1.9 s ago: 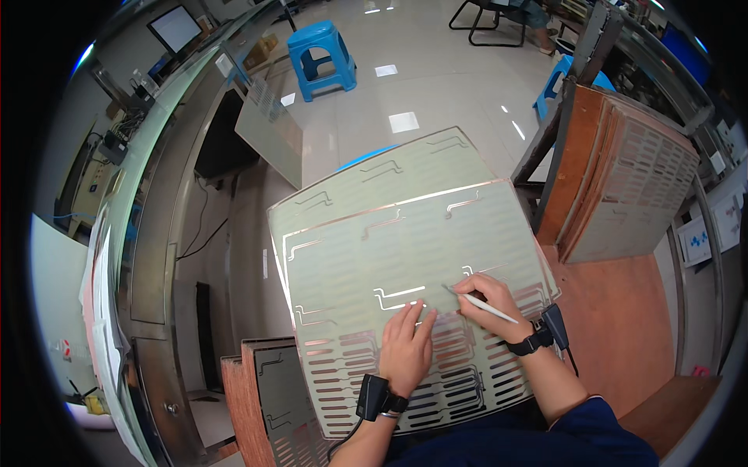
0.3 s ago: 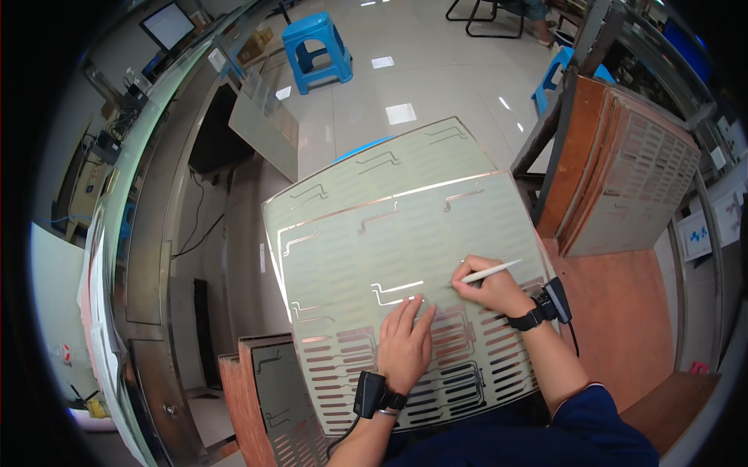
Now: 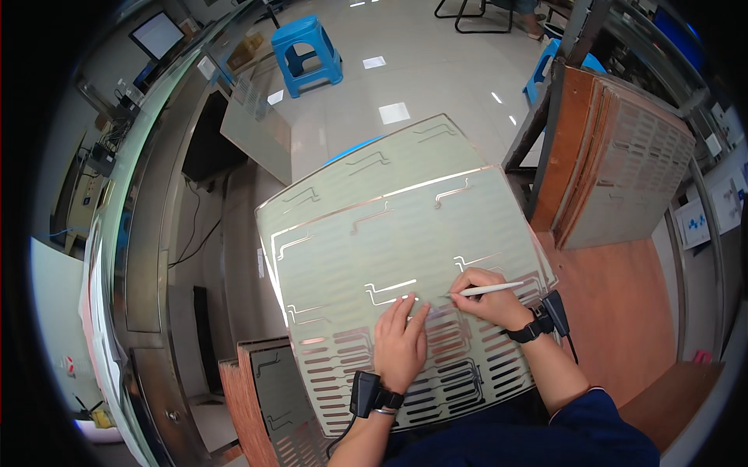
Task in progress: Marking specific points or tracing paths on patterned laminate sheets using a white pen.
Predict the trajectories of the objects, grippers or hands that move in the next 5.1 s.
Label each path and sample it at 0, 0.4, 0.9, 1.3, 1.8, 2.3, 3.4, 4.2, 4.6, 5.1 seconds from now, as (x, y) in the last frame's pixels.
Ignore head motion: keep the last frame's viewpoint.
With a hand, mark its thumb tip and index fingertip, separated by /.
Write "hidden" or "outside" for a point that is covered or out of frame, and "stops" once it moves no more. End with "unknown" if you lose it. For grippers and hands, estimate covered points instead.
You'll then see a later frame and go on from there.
white pen-like tool: (485, 288) (484, 285) (460, 320) (516, 235) (576, 316) (585, 322) (648, 252) (636, 261) (631, 265) (597, 264)
pale green laminate sheet with copper pattern: (403, 290) (403, 290) (403, 290) (409, 290) (417, 293) (404, 292) (393, 268) (452, 262) (421, 262) (405, 277)
right hand: (454, 296)/(458, 294) (454, 296)/(459, 293) (435, 302)/(428, 290) (517, 227)/(520, 210) (557, 299)/(550, 311) (568, 298)/(564, 315) (634, 213)/(621, 205) (605, 178)/(590, 166) (612, 222)/(597, 215) (586, 243)/(578, 234)

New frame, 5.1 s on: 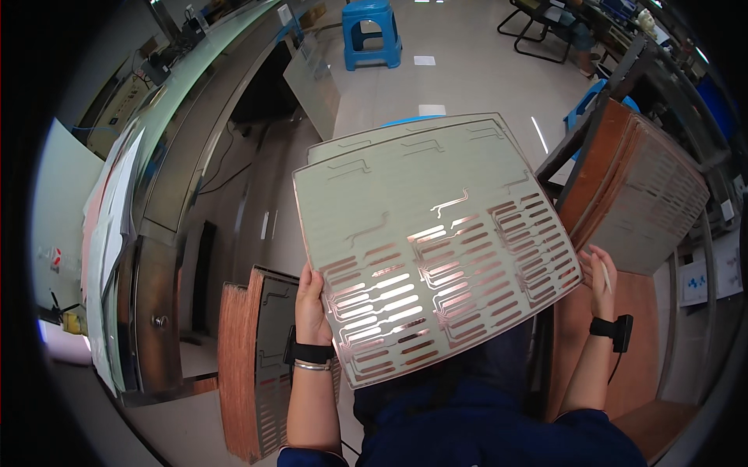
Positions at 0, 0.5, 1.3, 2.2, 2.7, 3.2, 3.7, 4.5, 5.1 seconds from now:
white pen-like tool: (605, 276) (524, 290) (445, 298) (458, 355) (420, 371) (459, 329) (447, 357) (464, 358) (440, 360)
left hand: (317, 270)/(319, 252) (368, 305)/(372, 284) (438, 343)/(443, 317) (351, 269)/(368, 256) (417, 273)/(434, 272) (472, 329)/(479, 321) (440, 263)/(451, 256) (456, 251)/(465, 243) (433, 258)/(432, 247)
right hand: (599, 253)/(592, 246) (499, 275)/(493, 265) (428, 289)/(420, 274) (429, 355)/(431, 339) (408, 377)/(395, 377) (424, 349)/(421, 336) (415, 361)/(418, 340) (426, 366)/(433, 348) (418, 359)/(417, 330)

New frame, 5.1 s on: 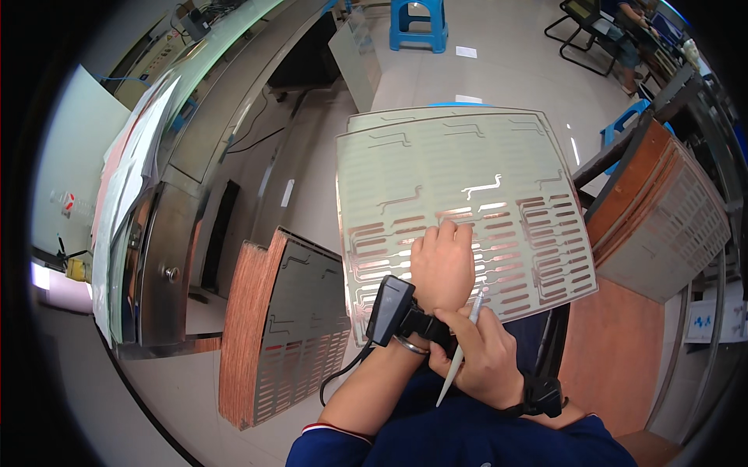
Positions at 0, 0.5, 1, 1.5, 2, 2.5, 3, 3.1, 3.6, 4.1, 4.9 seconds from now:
white pen-like tool: (460, 348) (447, 357) (446, 361) (454, 368) (562, 305) (573, 317) (592, 311) (593, 300) (588, 265) (540, 234) (485, 239)
pale green laminate sheet with copper pattern: (464, 219) (464, 219) (464, 219) (464, 219) (462, 223) (458, 225) (450, 222) (445, 219) (448, 246) (450, 266) (439, 240)
left hand: (465, 244)/(465, 233) (467, 241)/(475, 223) (469, 227)/(476, 209) (430, 234)/(448, 211) (347, 285)/(348, 267) (333, 269)/(337, 270) (314, 270)/(327, 273) (313, 276)/(327, 280) (311, 296)/(325, 305) (322, 301)/(323, 301) (423, 177)/(424, 152)
right hand: (438, 344)/(444, 313) (422, 359)/(432, 342) (418, 362)/(433, 344) (432, 365)/(435, 361) (557, 281)/(563, 269) (578, 295)/(586, 281) (596, 289)/(600, 278) (597, 274)/(600, 263) (585, 243)/(582, 232) (517, 213)/(513, 203) (460, 231)/(466, 223)

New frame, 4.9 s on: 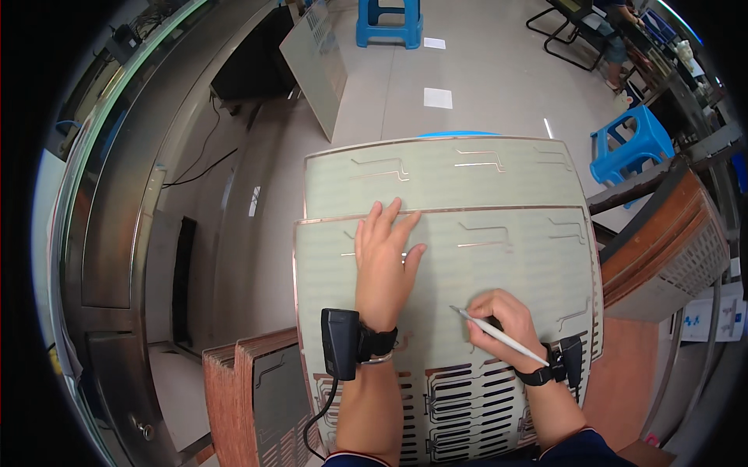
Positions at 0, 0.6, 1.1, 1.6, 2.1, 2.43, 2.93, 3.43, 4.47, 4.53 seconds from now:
white pen-like tool: (499, 335) (500, 336) (503, 332) (503, 330) (484, 331) (483, 329) (485, 328) (482, 328) (494, 307) (494, 307)
right hand: (468, 323)/(476, 316) (470, 322)/(479, 316) (471, 319)/(480, 315) (470, 315)/(480, 313) (452, 317)/(459, 312) (449, 315)/(456, 310) (451, 313)/(459, 310) (450, 310)/(457, 308) (461, 286)/(470, 283) (462, 286)/(470, 283)

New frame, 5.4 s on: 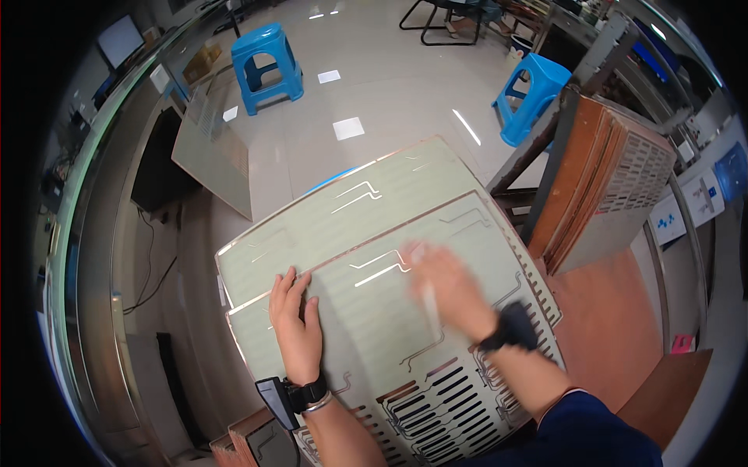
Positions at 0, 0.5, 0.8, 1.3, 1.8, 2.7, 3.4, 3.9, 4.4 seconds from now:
white pen-like tool: (430, 304) (518, 274) (503, 286) (504, 285) (504, 283) (504, 281) (502, 280) (511, 281) (510, 282)
left hand: (313, 301)/(308, 275) (304, 298)/(301, 274) (412, 296)/(419, 275) (468, 304)/(473, 283) unknown
right hand: (405, 295)/(396, 268) (497, 255)/(490, 239) (483, 280)/(479, 268) (482, 281)/(479, 265) (482, 279)/(478, 266) (481, 278)/(477, 268) (479, 276)/(475, 266) (484, 275)/(481, 266) (483, 274)/(483, 266)

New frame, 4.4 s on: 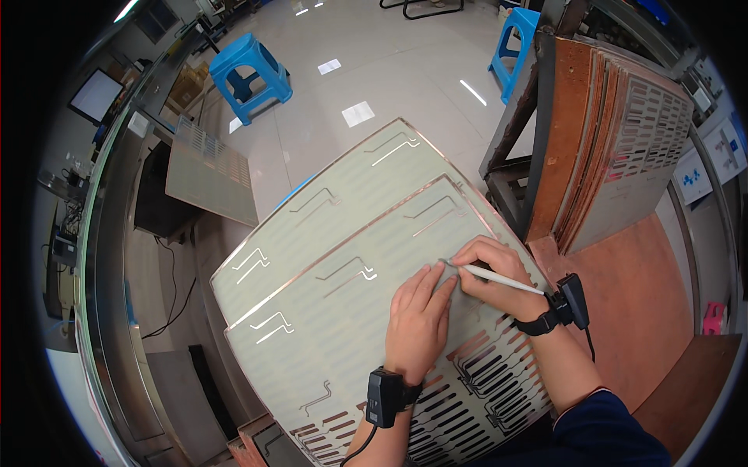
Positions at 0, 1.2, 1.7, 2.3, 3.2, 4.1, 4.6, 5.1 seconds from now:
white pen-like tool: (494, 277) (512, 264) (509, 268) (511, 267) (508, 269) (517, 253) stops
right hand: (462, 270)/(460, 261) (486, 250)/(488, 237) (484, 259)/(485, 250) (484, 258)/(484, 249) (480, 262)/(481, 254) (493, 241)/(495, 232) stops

